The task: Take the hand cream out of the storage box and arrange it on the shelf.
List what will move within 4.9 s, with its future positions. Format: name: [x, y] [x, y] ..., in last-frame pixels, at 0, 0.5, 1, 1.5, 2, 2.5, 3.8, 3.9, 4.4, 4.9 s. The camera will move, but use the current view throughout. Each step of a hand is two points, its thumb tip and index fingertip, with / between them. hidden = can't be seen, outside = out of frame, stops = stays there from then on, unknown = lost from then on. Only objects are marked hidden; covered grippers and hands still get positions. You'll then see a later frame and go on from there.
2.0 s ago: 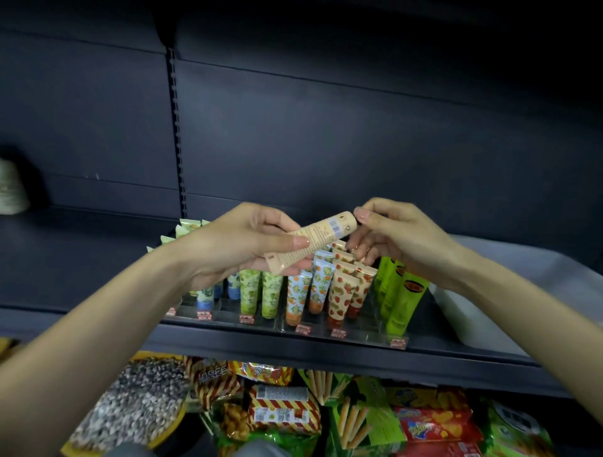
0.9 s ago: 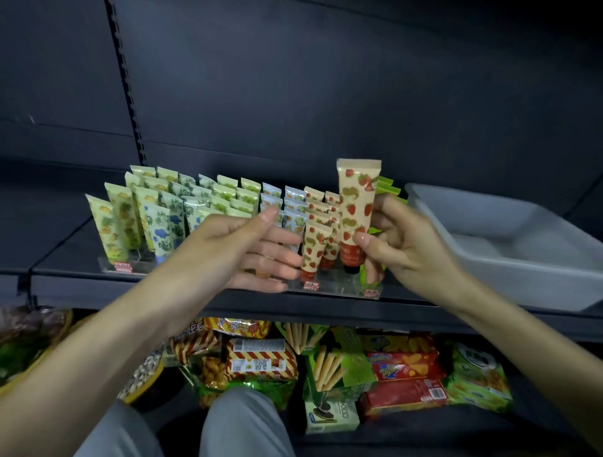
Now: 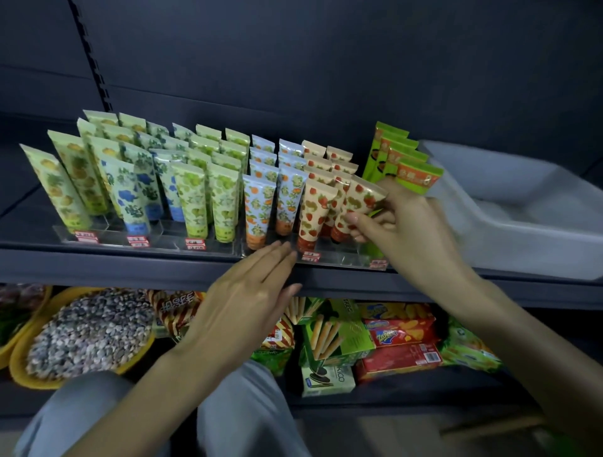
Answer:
strawberry-print hand cream tube: [354, 209] [342, 221] stops
white plastic storage box: [514, 212] [514, 212] [514, 212] [514, 212] [514, 212] [527, 213] [522, 205] [520, 205] [514, 209] [512, 206]
light blue orange-print hand cream tube: hidden hidden hidden hidden hidden hidden [503, 254] [504, 246] [485, 230] [493, 227]
left hand: [294, 284]/[288, 258] [299, 281]/[288, 255] [299, 278]/[291, 253] [565, 241]/[519, 205] [489, 179]/[448, 158] [485, 203]/[494, 183] [526, 220]/[494, 191] [524, 222]/[492, 193] [532, 220]/[501, 195] [529, 225]/[506, 196]
right hand: [348, 214]/[358, 202] [335, 223]/[347, 204] [345, 225]/[358, 212] [551, 186]/[553, 177] [544, 209]/[539, 189] [549, 223]/[545, 191] [506, 244]/[509, 256] [511, 237]/[509, 245] [485, 211]/[471, 214] [478, 226]/[460, 232]

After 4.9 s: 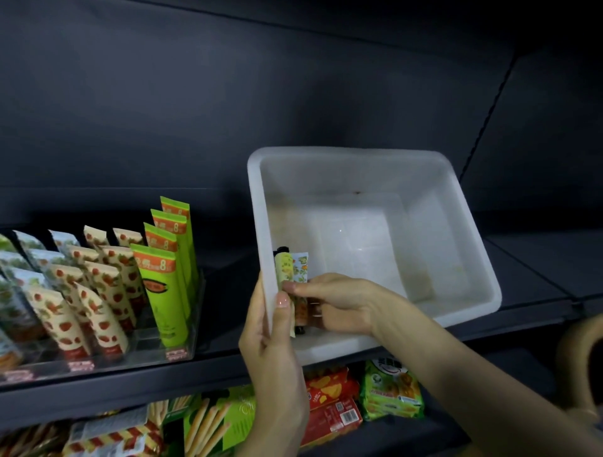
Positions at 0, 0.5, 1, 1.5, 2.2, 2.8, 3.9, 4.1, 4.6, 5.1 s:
white plastic storage box: [367, 245] [370, 244] [364, 242] [355, 256] [355, 248] stops
light blue orange-print hand cream tube: [301, 285] [302, 282] [333, 250] [337, 206] [126, 320] outside outside outside outside outside
yellow pineapple-print hand cream tube: [285, 278] [286, 290] [310, 253] [308, 205] hidden hidden hidden hidden hidden hidden
left hand: [291, 292]/[278, 260] [288, 289]/[275, 261] [274, 261]/[267, 243] [261, 235]/[253, 228] [188, 247]/[224, 264] outside outside outside outside outside
right hand: [280, 289]/[272, 296] [276, 287]/[270, 290] [307, 257]/[306, 258] [309, 212]/[308, 214] [102, 360]/[119, 348] outside outside outside outside outside/[24, 264]

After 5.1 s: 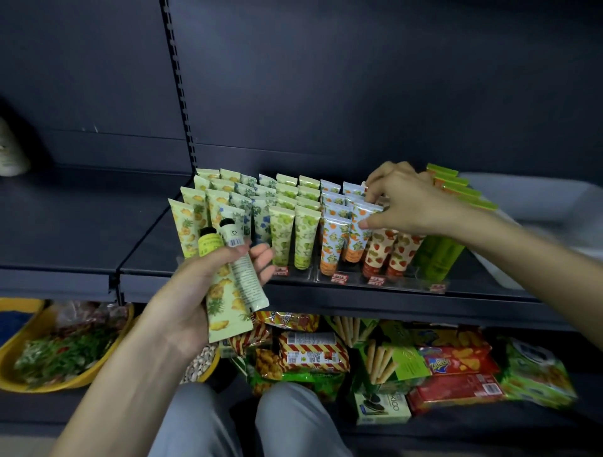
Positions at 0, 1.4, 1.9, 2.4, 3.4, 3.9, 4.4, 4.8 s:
light blue orange-print hand cream tube: [359, 233] [349, 250] stops
yellow pineapple-print hand cream tube: [221, 287] [263, 293] [253, 302] [216, 323] [173, 316] [175, 304] [182, 272] [187, 266]
blueberry-print hand cream tube: [243, 267] [286, 264] [280, 272] [275, 278] [244, 187] [243, 208] [248, 228] [248, 235]
left hand: [246, 248]/[261, 250] [291, 243]/[300, 237] [279, 243]/[294, 234] [240, 268]/[250, 257] [157, 248]/[199, 258] [138, 235]/[200, 256] [149, 251]/[185, 259] [160, 267]/[175, 260]
right hand: [355, 222]/[363, 202] [352, 203]/[360, 200] [284, 279]/[279, 294] [294, 284]/[276, 264] [256, 159]/[269, 161] [249, 183]/[259, 184] [250, 206]/[258, 206] [247, 214]/[255, 214]

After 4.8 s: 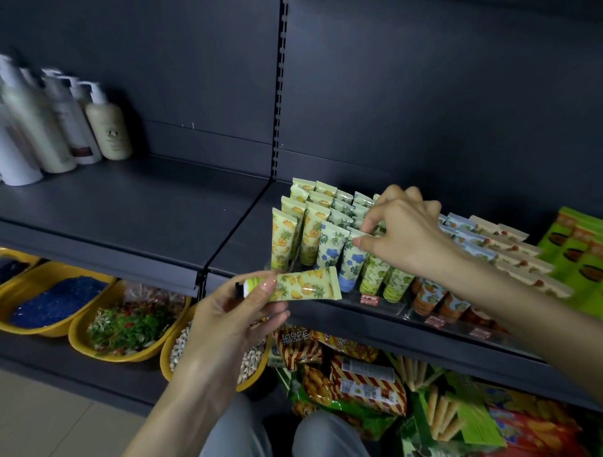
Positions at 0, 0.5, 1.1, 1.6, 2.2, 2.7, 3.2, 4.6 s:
yellow pineapple-print hand cream tube: [294, 285] [292, 268] [322, 264] [319, 214] [308, 228] [305, 246] stops
left hand: [271, 284]/[280, 276] [269, 274]/[272, 272] [300, 295]/[305, 274] [262, 257]/[258, 238] [282, 280]/[272, 249] [279, 281]/[273, 249] [279, 279]/[275, 248] [258, 215]/[264, 207]
right hand: [348, 236]/[358, 237] [353, 238]/[361, 234] [330, 242]/[342, 251] [316, 194]/[333, 192] [302, 211]/[316, 198] [300, 228]/[312, 220] [299, 229]/[309, 218] [290, 184]/[297, 187]

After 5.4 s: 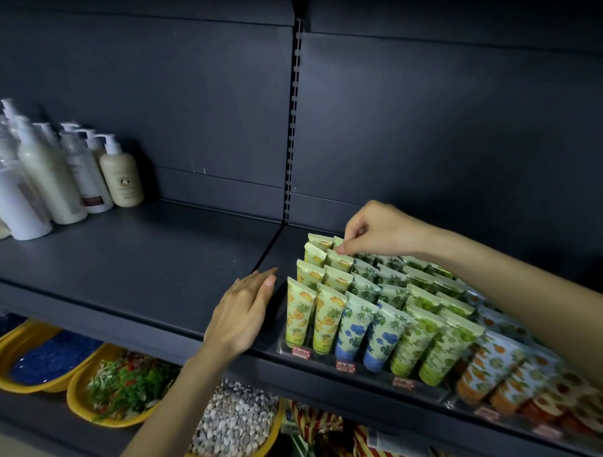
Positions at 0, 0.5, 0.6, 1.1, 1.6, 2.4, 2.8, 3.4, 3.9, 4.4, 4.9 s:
left hand: [270, 276]/[277, 264] [271, 276]/[277, 265] [271, 277]/[278, 265] [271, 276]/[278, 266] [271, 276]/[276, 266] [270, 276]/[278, 266] [261, 299]/[275, 271] [318, 352]/[290, 297] [319, 355]/[292, 299] [317, 355]/[291, 301] [323, 361]/[298, 305]
right hand: [331, 250]/[345, 257] [333, 249]/[345, 257] [332, 249]/[344, 257] [322, 267]/[334, 271] [320, 257]/[332, 263] [301, 261]/[314, 267] [341, 264]/[354, 271] [381, 284]/[394, 285] [383, 282]/[400, 288] [393, 266]/[405, 272] [457, 276]/[467, 284]

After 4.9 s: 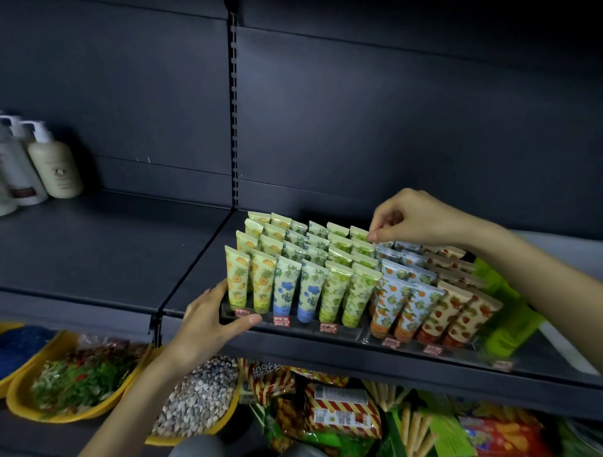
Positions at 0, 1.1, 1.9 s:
left hand: [259, 314]/[242, 276] [282, 348]/[251, 319] [400, 372]/[385, 339]
right hand: [364, 236]/[370, 241] [482, 266]/[486, 267] [461, 258]/[470, 257]

